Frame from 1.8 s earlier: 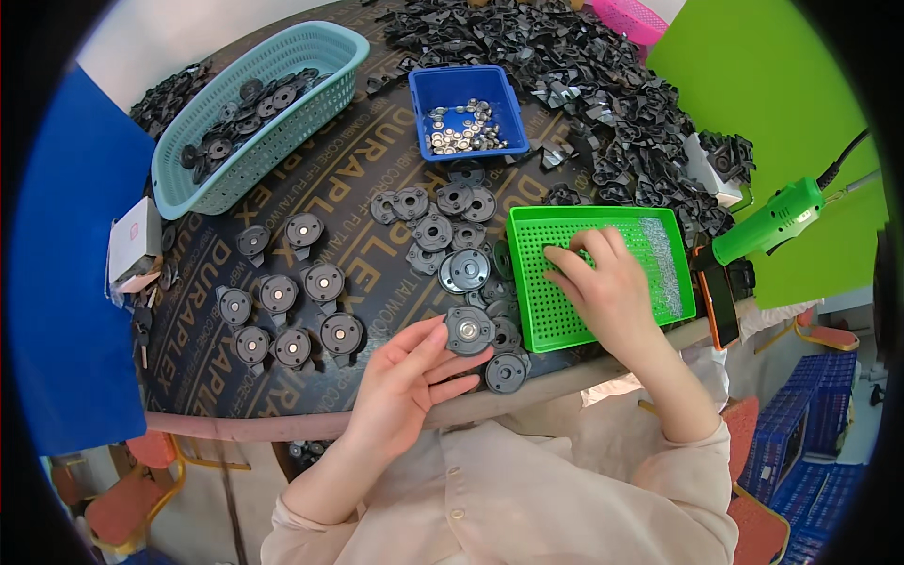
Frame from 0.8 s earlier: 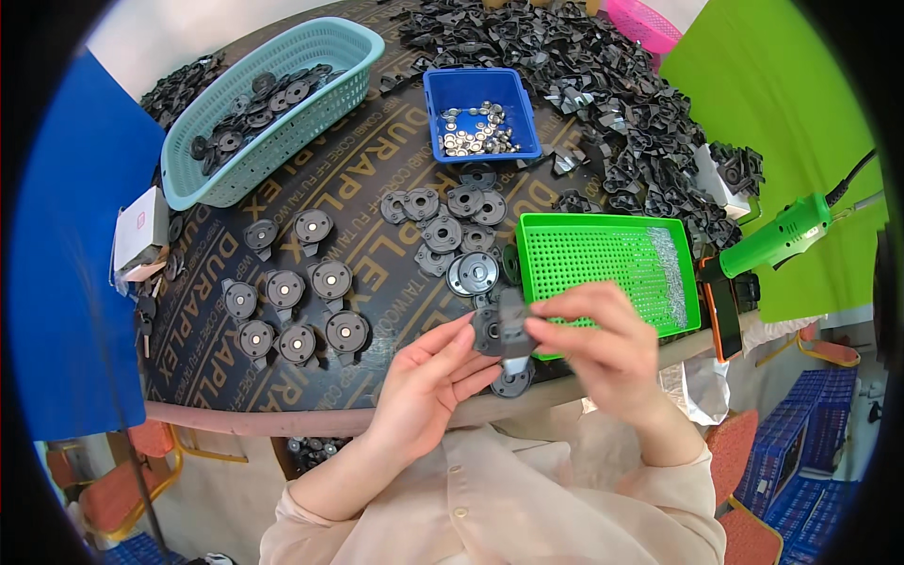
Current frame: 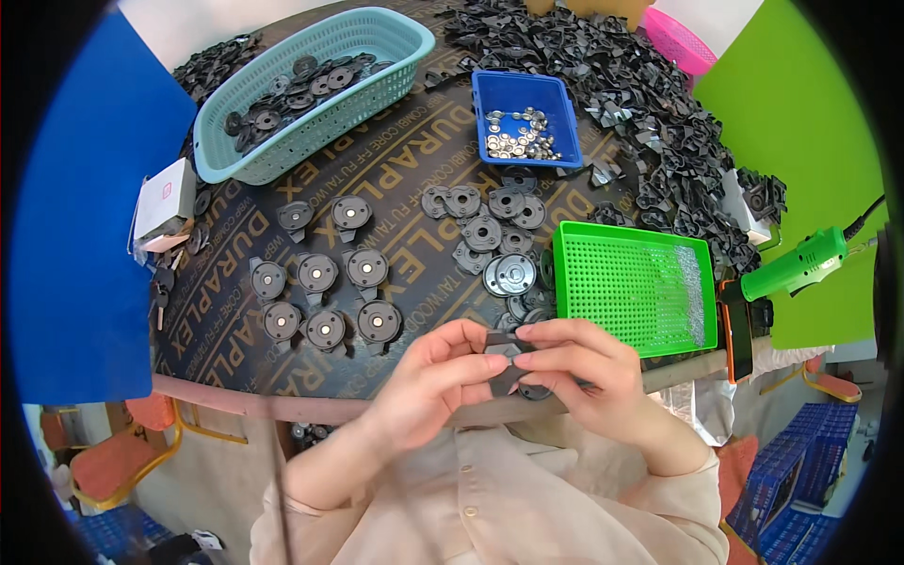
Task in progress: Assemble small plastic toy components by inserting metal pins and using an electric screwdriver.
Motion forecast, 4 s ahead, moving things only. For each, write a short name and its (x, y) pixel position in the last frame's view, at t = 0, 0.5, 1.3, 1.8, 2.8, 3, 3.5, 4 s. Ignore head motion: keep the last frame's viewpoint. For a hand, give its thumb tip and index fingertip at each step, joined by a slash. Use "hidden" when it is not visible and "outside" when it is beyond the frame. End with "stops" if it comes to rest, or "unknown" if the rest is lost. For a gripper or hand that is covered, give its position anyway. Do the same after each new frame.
round black plastic disc: (501, 347) (358, 166) (349, 174) stops
round black plastic disc: (482, 233) (482, 233) (486, 245) (512, 310) (515, 329) (518, 329) (536, 338) (538, 342)
black plastic clip: hidden hidden hidden hidden (619, 178) (629, 198) (546, 339) (549, 344)
small silver metal pin: hidden hidden (515, 127) (514, 302) (514, 329) (517, 329) hidden hidden
left hand: (489, 346)/(497, 332) (328, 180)/(347, 168) (480, 247)/(477, 215) (491, 297)/(492, 279) (483, 325)/(499, 314) (482, 323)/(502, 315) (505, 331)/(524, 328) (507, 331)/(526, 327)
right hand: (533, 376)/(525, 353) (502, 149)/(498, 133) (516, 123)/(523, 119) (522, 301)/(530, 291) (608, 199)/(618, 190) (633, 211)/(630, 191) (566, 354)/(575, 334) (570, 353)/(579, 330)

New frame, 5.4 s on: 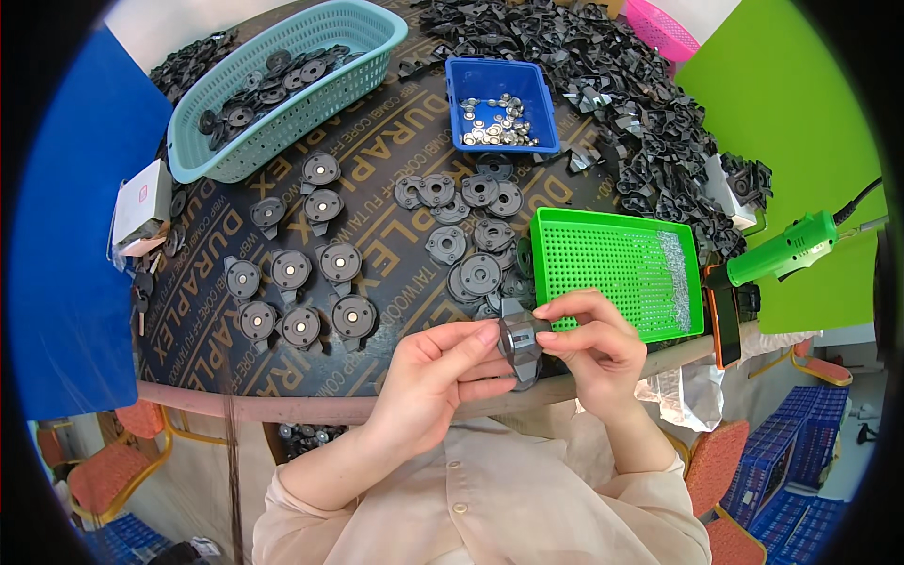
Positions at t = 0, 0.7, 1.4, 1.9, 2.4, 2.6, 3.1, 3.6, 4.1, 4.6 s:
round black plastic disc: (510, 339) (502, 361) hidden hidden (382, 199) stops
black plastic clip: (521, 339) (511, 375) hidden hidden hidden hidden hidden hidden hidden hidden
round black plastic disc: (436, 189) (436, 189) (436, 189) (436, 189) (480, 214) (481, 194) (505, 285) (496, 302) (479, 324) (499, 313)
black plastic clip: hidden hidden hidden hidden hidden hidden hidden (586, 142) (578, 147) (588, 166)
small silver metal pin: hidden hidden hidden hidden (522, 102) (527, 142) (500, 282) (493, 301) (477, 324) (497, 313)
left hand: (485, 329)/(505, 324) (491, 368)/(498, 337) (375, 220)/(368, 210) (431, 201)/(435, 172) (470, 227)/(478, 203) (472, 208)/(479, 179) (489, 300)/(493, 264) (452, 301)/(480, 297) (439, 326)/(464, 322) (454, 316)/(482, 308)
right hand: (542, 348)/(544, 340) (529, 384)/(545, 344) (475, 145)/(469, 122) (502, 111)/(504, 105) (529, 104)/(529, 100) (532, 147)/(531, 144) (505, 285)/(514, 276) (583, 156)/(582, 135) (591, 158)/(575, 145) (598, 184)/(590, 159)

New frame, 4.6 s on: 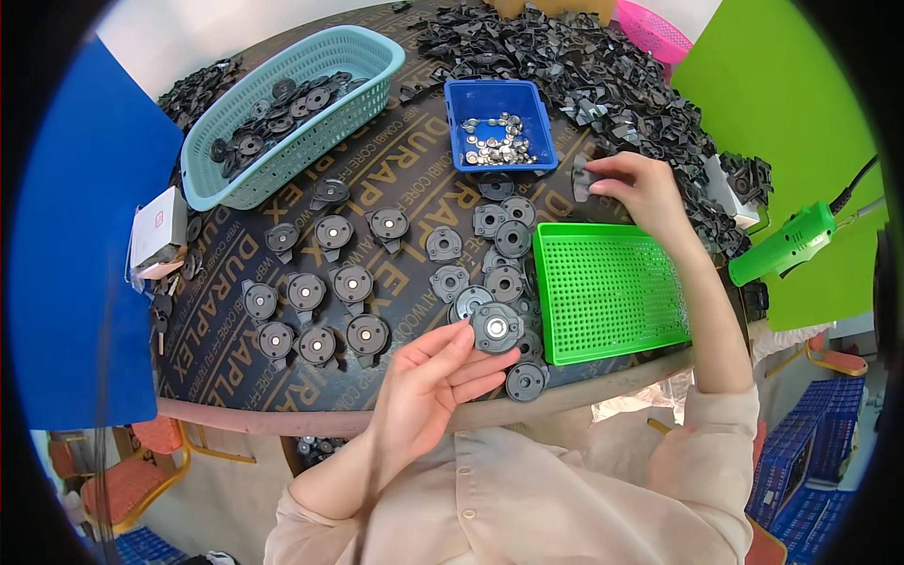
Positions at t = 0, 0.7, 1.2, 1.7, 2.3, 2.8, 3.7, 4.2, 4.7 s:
round black plastic disc: (496, 328) (495, 334) (239, 367) stops
black plastic clip: (581, 178) (500, 333) (237, 373) hidden hidden hidden hidden hidden hidden
round black plastic disc: (473, 302) (473, 302) (473, 302) (473, 302) (473, 305) (489, 320) (489, 327) (500, 336) (446, 383)
black plastic clip: hidden hidden hidden hidden hidden hidden (534, 292) (508, 335) (454, 394)
small silver metal pin: (496, 328) hidden hidden hidden (239, 363) stops
small silver metal pin: hidden hidden hidden hidden (499, 136) (497, 192) (490, 327) hidden hidden
left hand: (457, 333)/(483, 323) (469, 338)/(494, 326) (256, 386)/(244, 368) (253, 386)/(246, 360) (484, 333)/(468, 279) (458, 330)/(479, 295) (454, 330)/(469, 327) (475, 338)/(489, 337) (415, 379)/(428, 350)
right hand: (591, 195)/(582, 171) (532, 341)/(514, 312) (496, 204)/(484, 173) (478, 160)/(476, 150) (504, 144)/(502, 135) (508, 331)/(498, 319) (567, 299)/(561, 262) (534, 350)/(531, 323) (509, 386)/(494, 346)

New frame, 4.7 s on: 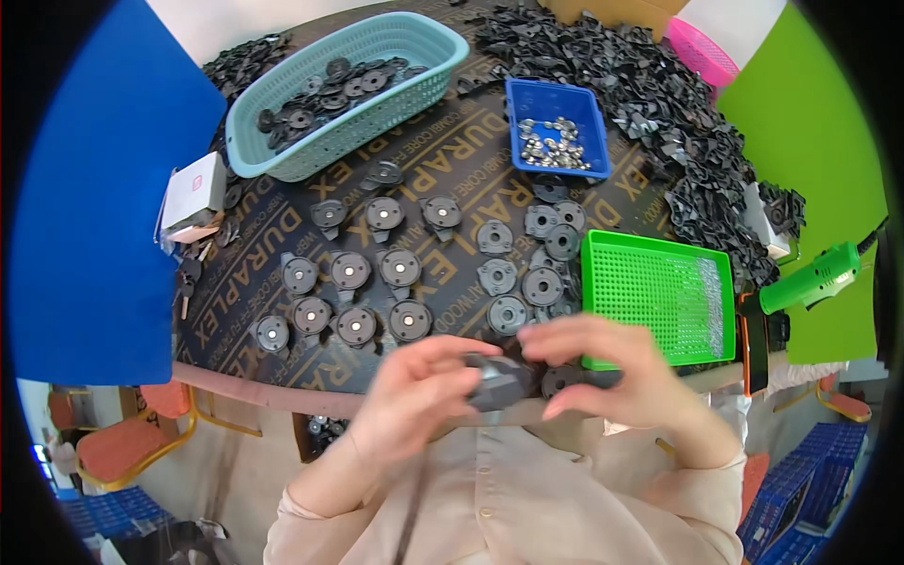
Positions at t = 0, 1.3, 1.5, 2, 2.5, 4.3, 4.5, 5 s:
round black plastic disc: (497, 374) (268, 237) stops
round black plastic disc: (507, 314) (513, 318) (542, 327) (549, 347) (556, 341) (540, 347) (541, 347) (552, 349)
black plastic clip: hidden hidden hidden hidden hidden (618, 297) (613, 297) (569, 347)
small silver metal pin: hidden hidden (546, 314) (556, 329) (567, 343) (538, 347) (539, 348) hidden
left hand: (462, 368)/(477, 340) (494, 321)/(502, 316) (507, 321)/(518, 321) (515, 342)/(532, 331) (521, 329)/(549, 331) (508, 340)/(536, 344) (512, 336)/(540, 342) (525, 340)/(550, 341)
right hand: (554, 385)/(547, 343) (582, 259)/(579, 239) (570, 331)/(561, 324) (559, 366)/(559, 343) (557, 387)/(552, 303) (628, 312)/(626, 275) (629, 309)/(632, 279) (605, 358)/(597, 336)

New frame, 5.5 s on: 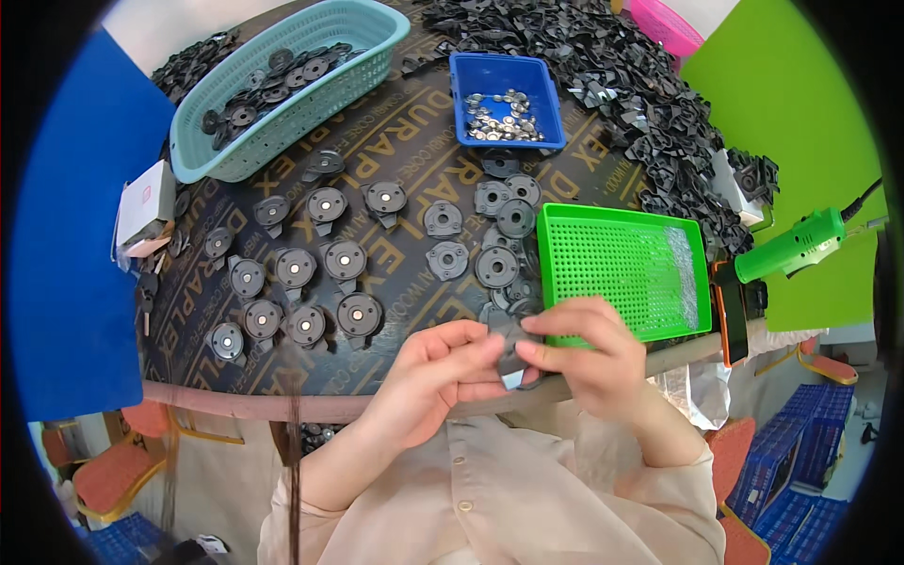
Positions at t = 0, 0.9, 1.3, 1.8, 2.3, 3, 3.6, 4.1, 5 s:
round black plastic disc: (506, 339) (213, 292) stops
round black plastic disc: (448, 260) (448, 260) (450, 254) (467, 303) (499, 308) (510, 320) (499, 326) (478, 338) (513, 336)
black plastic clip: hidden hidden hidden hidden hidden hidden hidden (610, 161) (577, 288)
small silver metal pin: hidden hidden hidden (500, 105) (512, 170) (531, 328) (500, 326) (479, 338) (515, 336)
left hand: (481, 337)/(505, 334) (191, 318)/(202, 299) (450, 295)/(459, 261) (477, 322)/(472, 310) (456, 292)/(481, 280) (492, 325)/(495, 300) (470, 321)/(492, 308) (450, 332)/(474, 322) (477, 325)/(504, 326)
right hand: (542, 361)/(525, 349) (495, 139)/(492, 125) (492, 111)/(510, 104) (506, 109)/(513, 105) (512, 264)/(517, 258) (541, 336)/(544, 330) (570, 254)/(574, 232) (612, 166)/(621, 150) (602, 306)/(593, 275)

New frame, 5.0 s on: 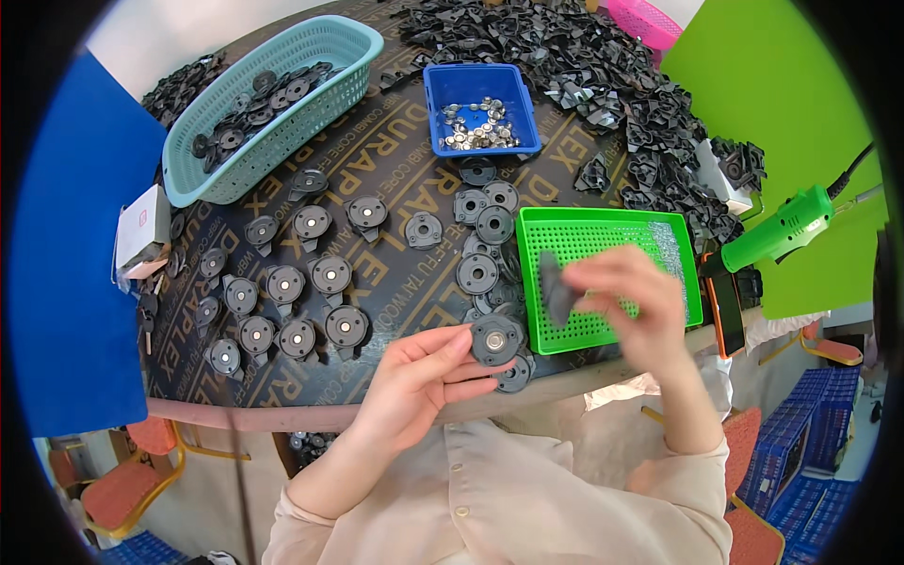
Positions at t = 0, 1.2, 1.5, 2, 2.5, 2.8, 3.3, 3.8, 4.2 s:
round black plastic disc: (496, 339) (198, 290) stops
black plastic clip: (555, 288) (194, 298) hidden hidden hidden hidden hidden hidden hidden
round black plastic disc: (476, 274) (476, 274) (476, 274) (472, 278) (475, 319) (483, 324) (491, 348) (481, 339) (473, 341)
black plastic clip: hidden hidden hidden hidden hidden hidden hidden (597, 168) (569, 259)
small silver metal pin: hidden hidden hidden (492, 116) (480, 315) (484, 328) (490, 347) (479, 339) (472, 342)
left hand: (457, 331)/(485, 330) (185, 313)/(186, 292) (186, 314)/(188, 277) (465, 301)/(481, 268) (447, 320)/(458, 304) (454, 334)/(462, 317) (459, 324)/(488, 328) (451, 333)/(466, 331) (440, 339)/(453, 339)
right hand: (583, 305)/(569, 274) (480, 144)/(467, 125) (477, 141)/(475, 130) (508, 126)/(496, 111) (512, 337)/(490, 323) (501, 343)/(492, 311) (507, 384)/(479, 256) (593, 176)/(609, 157) (585, 283)/(585, 268)

